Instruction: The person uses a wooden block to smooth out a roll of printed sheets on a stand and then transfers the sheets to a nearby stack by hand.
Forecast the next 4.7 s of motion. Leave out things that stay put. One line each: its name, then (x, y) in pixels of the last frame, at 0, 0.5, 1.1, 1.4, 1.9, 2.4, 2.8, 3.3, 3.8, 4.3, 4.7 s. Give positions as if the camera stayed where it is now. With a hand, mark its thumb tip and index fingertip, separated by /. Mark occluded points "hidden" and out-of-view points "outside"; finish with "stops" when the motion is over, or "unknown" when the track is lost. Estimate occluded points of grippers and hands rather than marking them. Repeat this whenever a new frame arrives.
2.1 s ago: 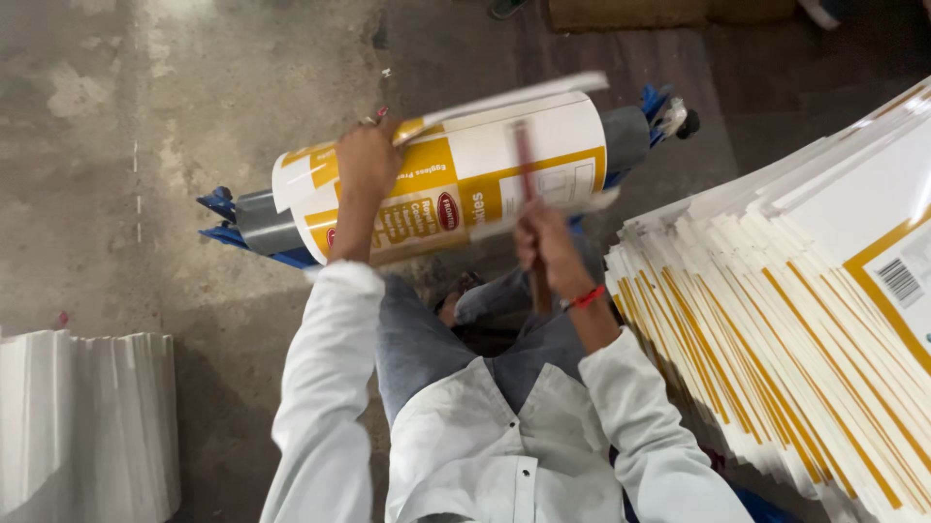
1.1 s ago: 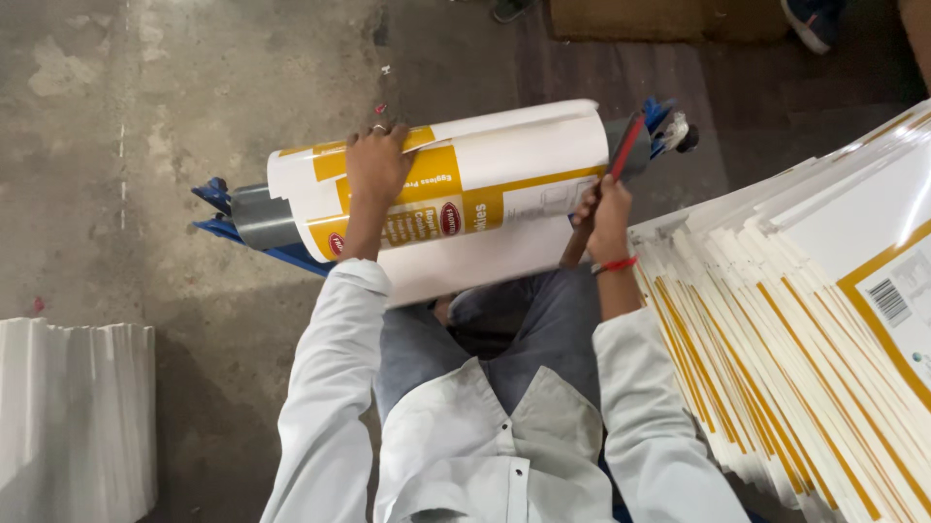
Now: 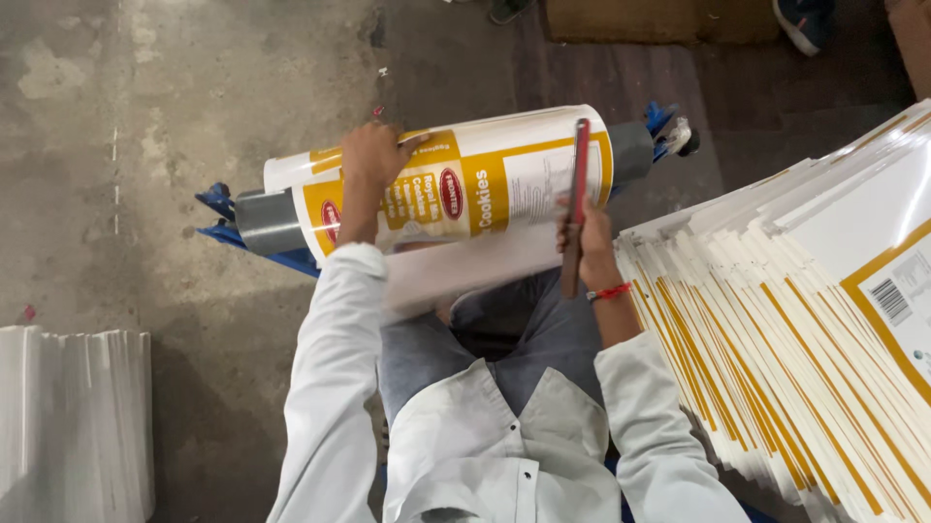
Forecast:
red blade with wooden handle: (576, 208) (614, 195) (478, 275) (503, 263) (527, 239) (578, 226) (489, 272) (581, 192) (510, 224) (506, 248) (570, 196)
roll of printed cookie-box sheets: (444, 183) (444, 178) (475, 180) (464, 175) (473, 181) (408, 204) (434, 173) (424, 185) (427, 183) (433, 180) (423, 186)
left hand: (428, 138)/(400, 141) (426, 155)/(405, 127) (437, 205)/(422, 159) (433, 200)/(411, 156) (408, 166)/(399, 133) (372, 188)/(358, 155) (412, 217)/(402, 169) (391, 171)/(381, 140) (392, 164)/(383, 135) (399, 194)/(400, 162) (389, 156)/(376, 130)
right hand: (588, 194)/(561, 205) (609, 184)/(609, 197) (467, 259)/(473, 259) (494, 248)/(500, 253) (530, 241)/(527, 247) (574, 218)/(575, 219) (483, 242)/(486, 243) (574, 181)/(574, 186) (504, 211)/(505, 220) (511, 212)/(511, 218) (571, 180)/(567, 192)

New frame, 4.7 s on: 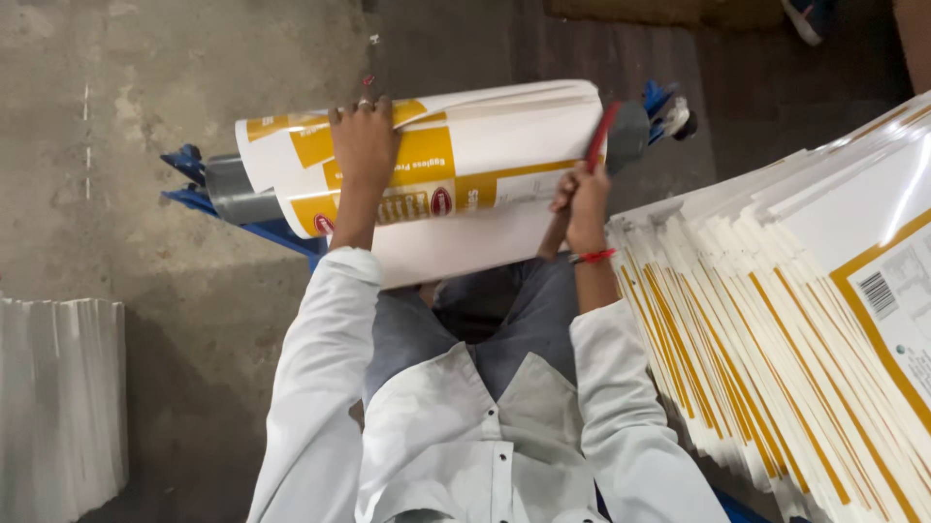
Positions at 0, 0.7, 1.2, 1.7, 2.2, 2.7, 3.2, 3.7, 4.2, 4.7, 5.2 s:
red blade with wooden handle: (579, 177) (541, 187) (456, 217) (368, 242) (414, 238) (572, 222) (624, 186) (478, 218) (597, 176) (425, 229) (521, 249)
roll of printed cookie-box sheets: (429, 160) (430, 151) (438, 145) (450, 163) (450, 158) (448, 172) (440, 162) (455, 151) (444, 159) (447, 150) (439, 194)
left hand: (396, 127)/(384, 98) (392, 128)/(383, 99) (417, 151)/(406, 109) (418, 129)/(421, 131) (419, 134)/(421, 132) (425, 175)/(416, 149) (396, 128)/(390, 118) (409, 153)/(405, 116) (396, 126)/(391, 117) (403, 138)/(395, 107) (394, 176)/(392, 147)
right hand: (581, 160)/(576, 173) (537, 181)/(542, 182) (460, 199)/(463, 195) (419, 274)/(407, 252) (427, 238)/(418, 215) (578, 230)/(581, 200) (632, 182)/(619, 178) (493, 201)/(477, 213) (597, 169)/(581, 178) (431, 215)/(424, 231) (524, 245)/(514, 261)

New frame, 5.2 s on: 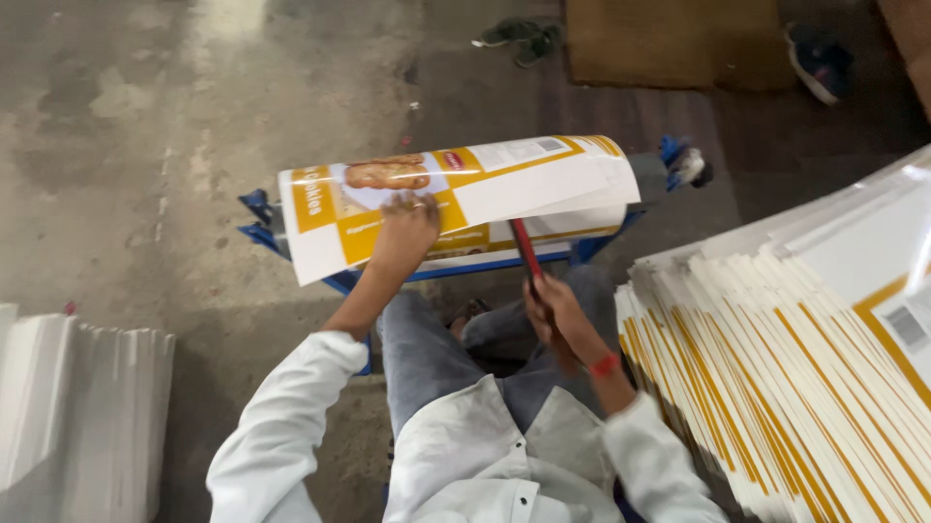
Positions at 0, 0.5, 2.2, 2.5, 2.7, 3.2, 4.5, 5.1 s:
red blade with wooden handle: (537, 283) (544, 417) stops
roll of printed cookie-box sheets: (465, 225) (478, 211) (544, 244) stops
bundle of printed cookie-box sheets: (458, 186) (467, 205) (457, 248) (402, 289) (395, 295) (397, 271) (466, 129) (513, 212)
left hand: (422, 217)/(423, 191) (432, 239)/(432, 214) (369, 344)/(369, 325) (299, 373)/(308, 356) (259, 338)/(293, 334) (249, 297)/(272, 283) (458, 256)/(454, 231) (512, 314)/(512, 307)
right hand: (539, 285)/(529, 300) (641, 300)/(626, 294) (485, 388)/(477, 387) (527, 366)/(524, 365) (518, 248)/(528, 239) (507, 246)/(502, 237) (632, 81)/(641, 37) (508, 169)/(492, 109)

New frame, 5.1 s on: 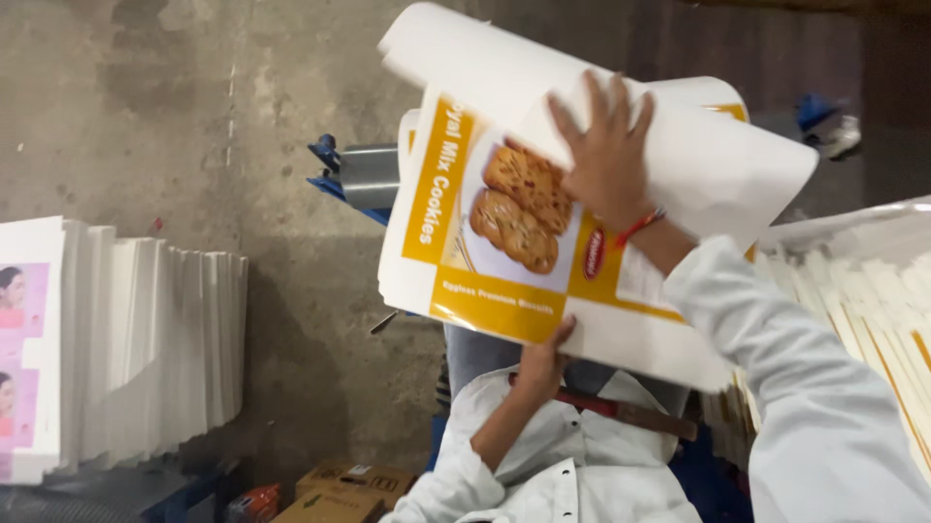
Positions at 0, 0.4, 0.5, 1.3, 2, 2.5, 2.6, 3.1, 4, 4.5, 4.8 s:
red blade with wooden handle: (608, 410) (608, 410) (608, 410) (608, 410) (608, 410) (608, 410) (608, 410) (608, 410) (637, 410) (734, 238) (567, 289)
roll of printed cookie-box sheets: (698, 99) (698, 99) (698, 99) (698, 99) (698, 99) (698, 99) (698, 99) (698, 99) (586, 202) (572, 201) (589, 209)
bundle of printed cookie-box sheets: (575, 218) (558, 204) (545, 198) (598, 271) (720, 305) outside outside outside outside stops
left hand: (568, 328)/(568, 317) (541, 310)/(536, 295) (515, 291)/(511, 279) (382, 253)/(376, 237) (444, 318)/(432, 309) (917, 320)/(878, 274) outside outside/(930, 233) (545, 177)/(518, 158) (552, 175)/(527, 149) (593, 234)/(568, 171)
right hand: (571, 170)/(556, 104) (618, 73)/(611, 27) (653, 129)/(647, 98) (740, 326)/(747, 318) (793, 431)/(826, 407) unknown

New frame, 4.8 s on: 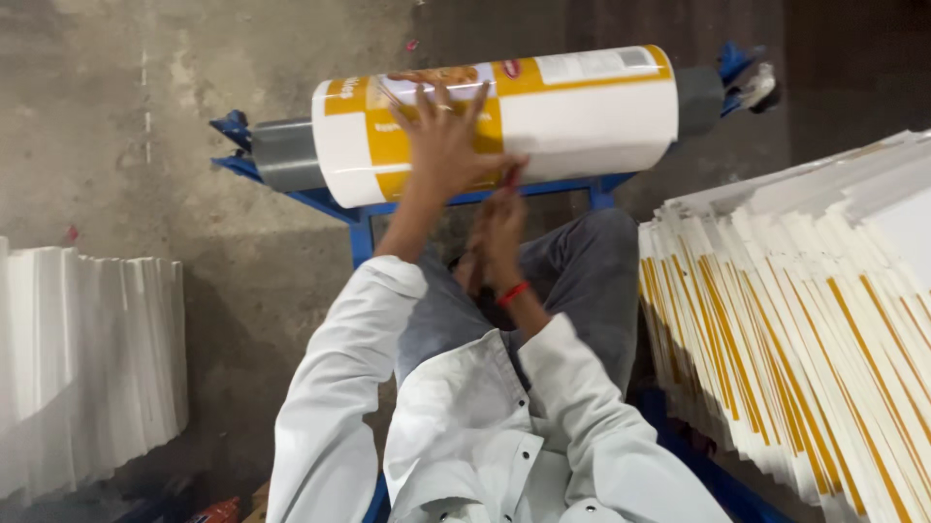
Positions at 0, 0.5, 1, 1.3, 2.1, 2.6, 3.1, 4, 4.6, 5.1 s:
red blade with wooden handle: (495, 218) (617, 173) (491, 217) (443, 276) (541, 186) (462, 266) (477, 203) (472, 207) (633, 160) (465, 234)
roll of printed cookie-box sheets: (495, 125) (476, 122) (485, 118) (464, 126) (470, 128) (468, 130) (470, 121) (463, 133) (462, 142) (473, 127)
left hand: (506, 154)/(476, 86) (451, 96)/(447, 60) (511, 157)/(488, 72) (513, 171)/(484, 85) (477, 124)/(476, 73) (476, 105)/(465, 64) (478, 131)/(473, 74) (469, 144)/(463, 92) (463, 112)/(450, 70) (463, 137)/(468, 91)
right hand: (503, 194)/(493, 205) (615, 166)/(600, 179) (484, 195)/(476, 205) (429, 215)/(425, 213) (547, 165)/(534, 171) (469, 237)/(460, 249) (483, 176)/(472, 181) (472, 187)/(465, 170) (636, 144)/(622, 157) (467, 203)/(459, 221)

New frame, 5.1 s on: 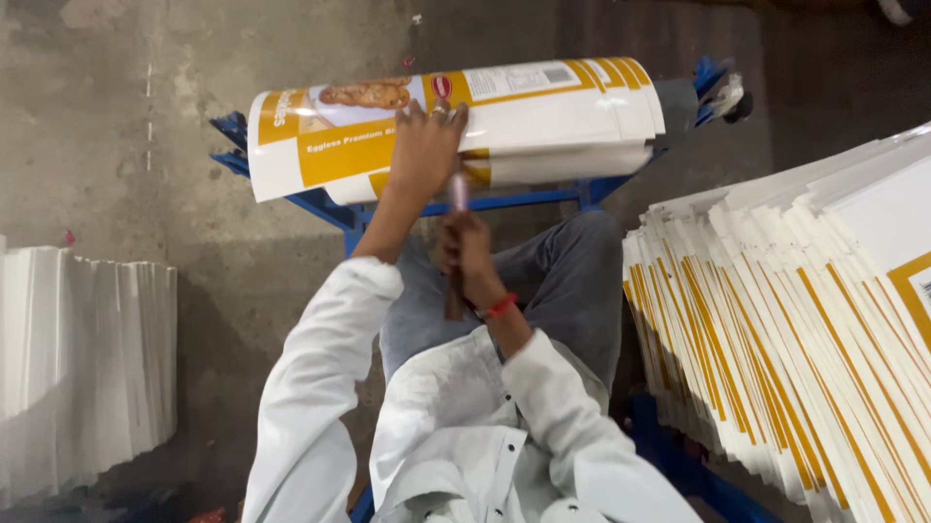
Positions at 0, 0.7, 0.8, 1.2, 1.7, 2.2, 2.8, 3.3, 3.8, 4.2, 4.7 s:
red blade with wooden handle: (457, 240) (474, 208) (435, 257) (577, 187) (475, 216) (629, 164) (376, 238) (359, 203) (510, 195) (637, 182) (605, 170)
roll of printed cookie-box sheets: (463, 134) (464, 133) (466, 136) (461, 139) (467, 129) (465, 130) (485, 139) (486, 134) (478, 129) (475, 137) (457, 150)
left hand: (454, 145)/(458, 101) (456, 127)/(455, 83) (455, 133)/(457, 90) (452, 124)/(446, 87) (456, 133)/(457, 85) (452, 134)/(460, 89) (464, 129)/(470, 99) (461, 121)/(461, 102) (459, 126)/(460, 91) (470, 149)/(461, 92) (444, 116)/(441, 83)
right hand: (458, 208)/(450, 226) (478, 188)/(467, 201) (439, 206)/(430, 218) (585, 175)/(573, 192) (469, 204)/(471, 191) (631, 152)/(614, 162) (417, 218)/(417, 221) (357, 228)/(351, 217) (510, 214)/(503, 183) (622, 208)/(635, 174) (596, 164)/(581, 168)

